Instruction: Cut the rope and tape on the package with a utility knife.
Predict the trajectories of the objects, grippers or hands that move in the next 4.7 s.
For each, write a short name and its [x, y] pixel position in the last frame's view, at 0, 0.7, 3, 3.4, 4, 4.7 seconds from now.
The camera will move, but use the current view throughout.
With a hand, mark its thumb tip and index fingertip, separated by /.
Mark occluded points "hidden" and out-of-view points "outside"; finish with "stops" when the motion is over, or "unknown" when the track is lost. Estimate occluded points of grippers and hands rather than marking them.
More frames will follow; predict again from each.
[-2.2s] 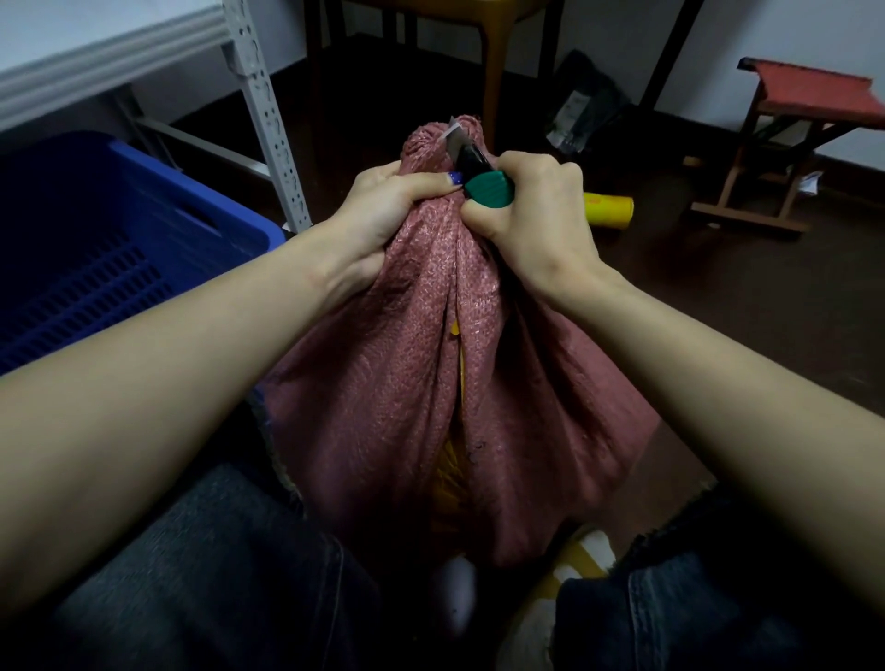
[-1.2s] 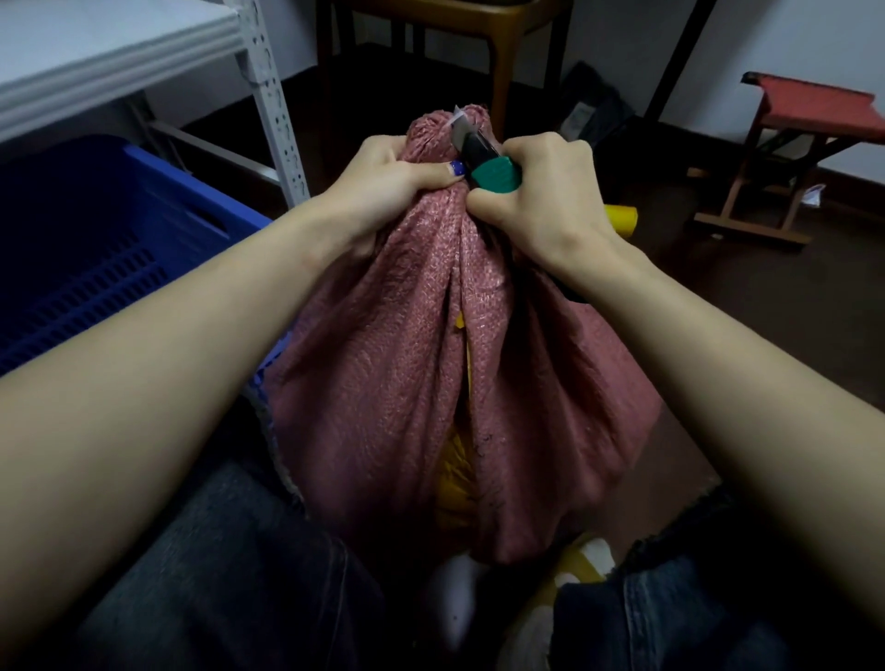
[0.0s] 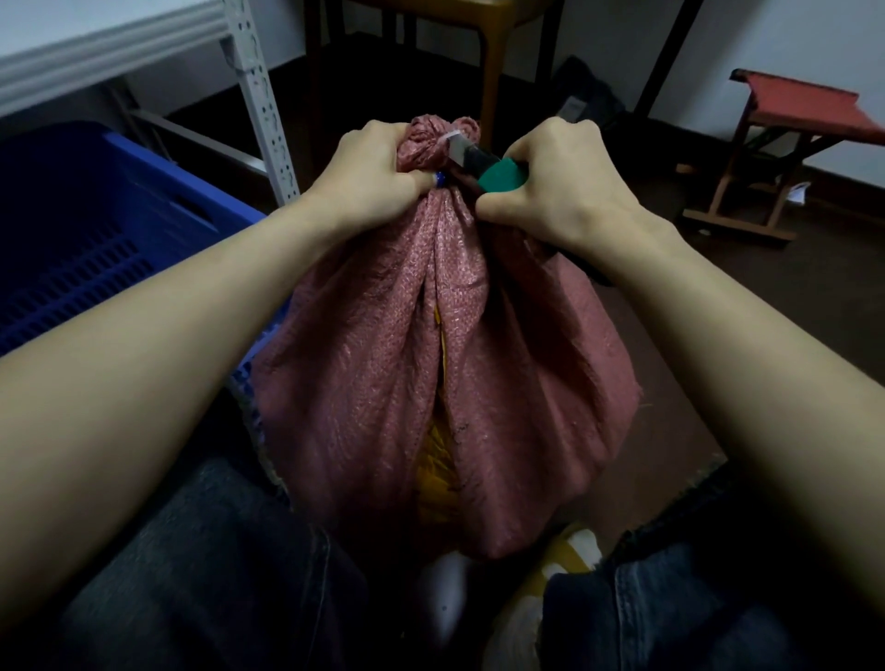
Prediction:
pink woven sack with yellow tape: [442, 362] [444, 361] [439, 367] [447, 383] [459, 404] [457, 408]
green utility knife: [509, 183] [503, 173] [512, 191] [540, 197] [585, 205] [514, 198]
thin pale tie string: [451, 136] [450, 128] [464, 158] hidden hidden hidden
left hand: [441, 166]/[436, 150] [439, 165]/[428, 163] [444, 189]/[432, 181] unknown
right hand: [481, 195]/[505, 196] [470, 186]/[492, 178] [491, 211]/[518, 179] unknown

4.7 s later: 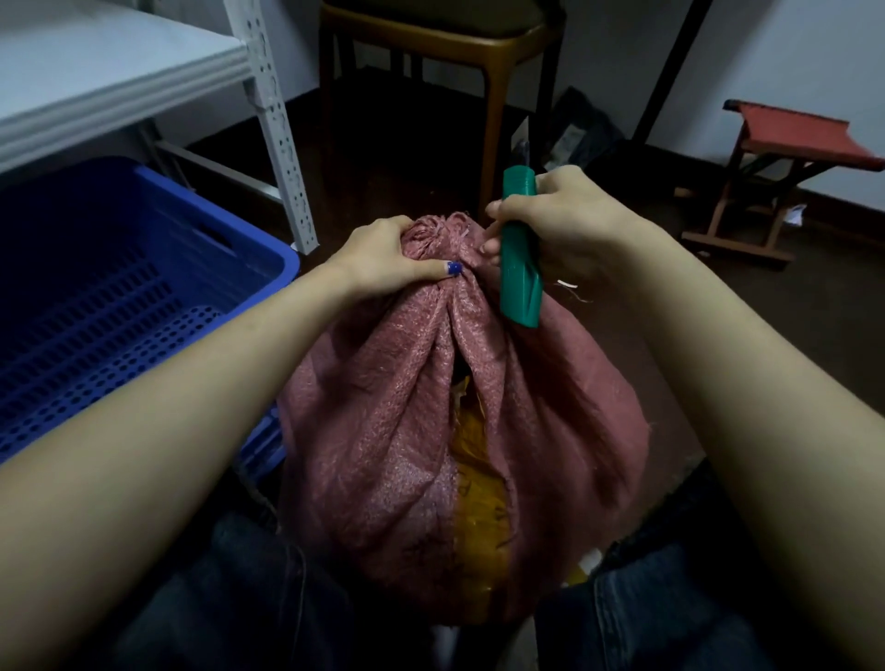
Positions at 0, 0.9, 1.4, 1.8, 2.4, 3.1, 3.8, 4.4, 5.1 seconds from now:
pink woven sack with yellow tape: [463, 426] [451, 408] [451, 408] [451, 408] [451, 408] [451, 408] [475, 425] [471, 419] [466, 395]
green utility knife: [519, 228] [256, 159] outside outside outside outside outside hidden hidden
left hand: [459, 265]/[428, 241] [225, 203]/[221, 209] outside outside outside [274, 206]/[286, 209] [408, 274]/[406, 289] [440, 233]/[443, 235] [454, 178]/[457, 210]
right hand: [489, 210]/[498, 213] [197, 150]/[209, 166] outside outside outside [296, 106]/[301, 116] [446, 266]/[443, 265] [470, 246]/[466, 252] [469, 216]/[466, 210]

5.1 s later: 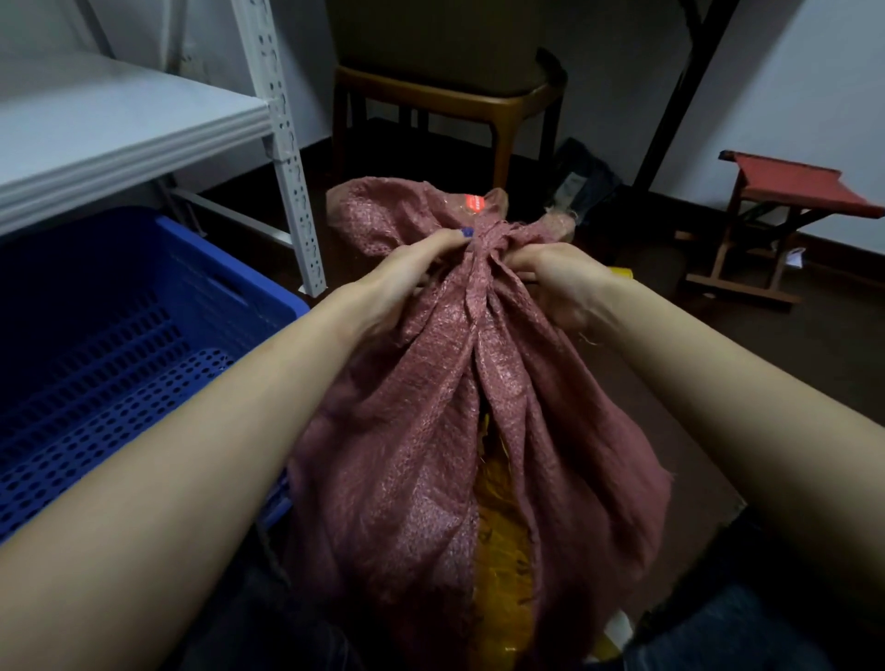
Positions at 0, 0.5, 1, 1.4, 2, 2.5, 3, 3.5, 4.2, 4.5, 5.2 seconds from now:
pink woven sack with yellow tape: [477, 443] [482, 443] [476, 437] [472, 457] [477, 466] [471, 439] [464, 441] [459, 441] [467, 465] [465, 460] [459, 445]
thin pale tie string: hidden hidden hidden hidden hidden hidden hidden [592, 264] [580, 201] [523, 236] [376, 492]
left hand: [479, 238]/[481, 269] [466, 268]/[446, 276] [400, 240]/[398, 243] [445, 260]/[445, 269] [501, 285]/[478, 289] [473, 251]/[458, 238] [453, 258]/[433, 244] [442, 262]/[424, 250] [458, 274]/[449, 279] [435, 266]/[424, 270] [372, 311]/[357, 304]
right hand: [491, 273]/[489, 268] [521, 248]/[518, 248] [608, 260]/[604, 254] [578, 280]/[566, 271] [527, 278]/[522, 278] [608, 280]/[611, 261] [530, 253]/[530, 253] [621, 251]/[611, 239] [581, 216]/[597, 201] [542, 247]/[545, 224] [347, 562]/[305, 565]

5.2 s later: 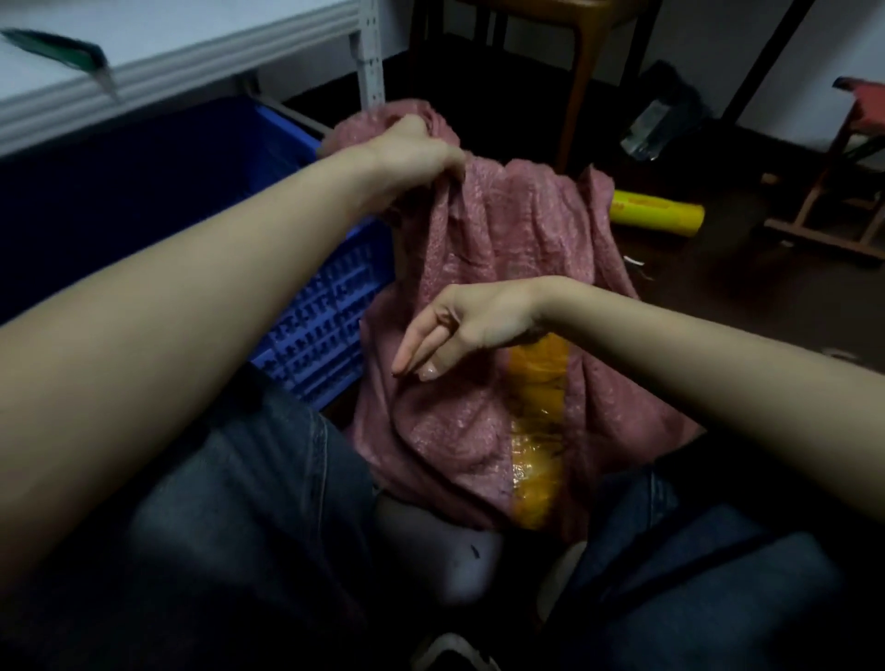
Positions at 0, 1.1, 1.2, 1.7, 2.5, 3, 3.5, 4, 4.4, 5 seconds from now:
pink woven sack with yellow tape: [505, 353] [511, 342] [511, 342] [511, 342] [511, 342] [522, 391] [517, 367] [523, 389] [529, 373] [523, 332]
green utility knife: [55, 50] [55, 50] [55, 50] [97, 5] [671, 115] [654, 173] [573, 159] [668, 144] [676, 142] [696, 39]
left hand: [460, 172]/[447, 167] [127, 78]/[86, 15] [132, 83]/[105, 30] [76, 4]/outside [533, 173]/[526, 99] [449, 301]/[450, 290] [441, 205]/[429, 148] [546, 237]/[565, 221] [553, 305]/[563, 286] [503, 139]/[486, 139]
right hand: [427, 363]/[396, 360] [352, 202]/[338, 205] [366, 211]/[352, 214] [376, 195]/[362, 196] [614, 128]/[630, 127] [589, 181]/[624, 197] [529, 206]/[548, 182] [637, 147]/[641, 175] [601, 190]/[610, 181] [613, 96]/[613, 70]

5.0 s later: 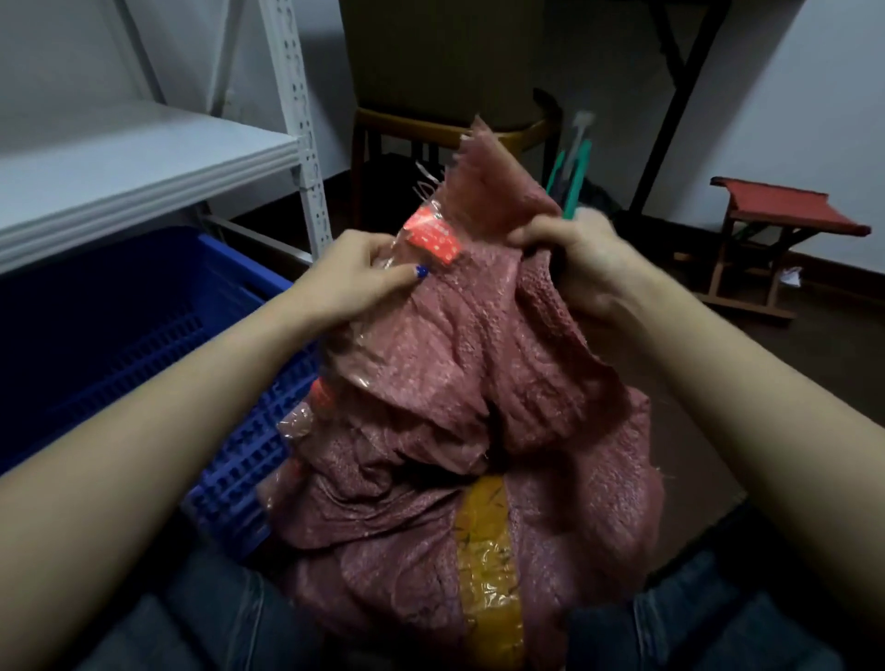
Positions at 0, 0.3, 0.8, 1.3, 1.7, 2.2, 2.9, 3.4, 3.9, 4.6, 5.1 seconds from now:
pink woven sack with yellow tape: [477, 429] [459, 449] [464, 481] [463, 486] [462, 480] [463, 485] [464, 484] [465, 483] [468, 490] [467, 489] [465, 471]
green utility knife: [571, 187] [554, 128] [492, 265] [532, 244] [530, 283] [519, 293] [519, 292] [503, 298] [488, 326] [475, 331] [503, 282]
left hand: [420, 270]/[406, 269] [408, 262]/[408, 249] [418, 328]/[419, 310] [454, 323]/[425, 322] [442, 332]/[423, 329] [417, 333]/[411, 322] [426, 335]/[421, 326] [418, 333]/[418, 321] [407, 348]/[414, 337] [393, 350]/[400, 341] [416, 317]/[412, 313]
right hand: [511, 234]/[505, 215] [481, 160]/[513, 186] [469, 335]/[487, 308] [493, 287]/[527, 282] [526, 308]/[558, 312] [514, 317]/[522, 299] [513, 307]/[529, 270] [502, 315]/[519, 275] [486, 337]/[504, 304] [478, 338]/[494, 303] [472, 291]/[499, 319]

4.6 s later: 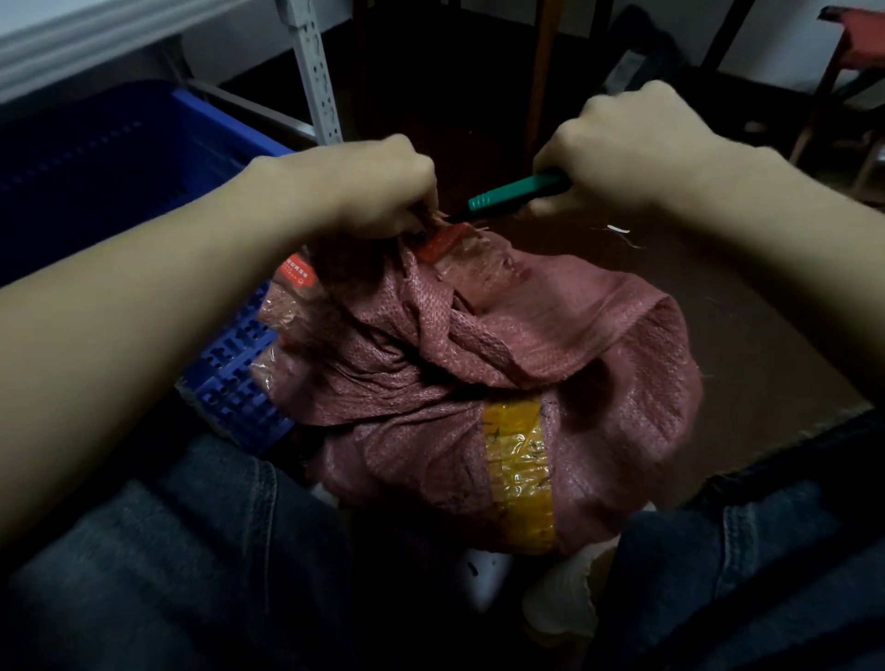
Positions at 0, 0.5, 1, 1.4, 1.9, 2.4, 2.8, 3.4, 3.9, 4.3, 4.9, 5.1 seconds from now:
pink woven sack with yellow tape: [491, 385] [492, 362] [490, 358] [494, 362] [492, 365] [491, 360] [496, 366] stops
green utility knife: [520, 192] [567, 114] [576, 79] [579, 78] [594, 57] [591, 61] [610, 65] [596, 139] [579, 149] [567, 155] [549, 181] [553, 201]
left hand: [413, 222]/[422, 214] [442, 176]/[437, 173] [479, 144]/[456, 161] [461, 161]/[440, 134] [461, 172]/[453, 172] [463, 156]/[448, 156] [453, 183]/[476, 129] [463, 203]/[476, 148] [453, 204]/[469, 157] [456, 207]/[474, 156] [447, 204]/[470, 141] [452, 190]/[475, 128]
right hand: [524, 201]/[543, 157] [520, 131]/[553, 174] [525, 169]/[553, 142] [526, 168]/[552, 133] [535, 159]/[567, 118] [531, 161]/[561, 124] [553, 125]/[594, 124] [570, 161]/[605, 150] [553, 164]/[600, 144] [547, 169]/[598, 147] [538, 203]/[593, 157] [542, 224]/[602, 198]

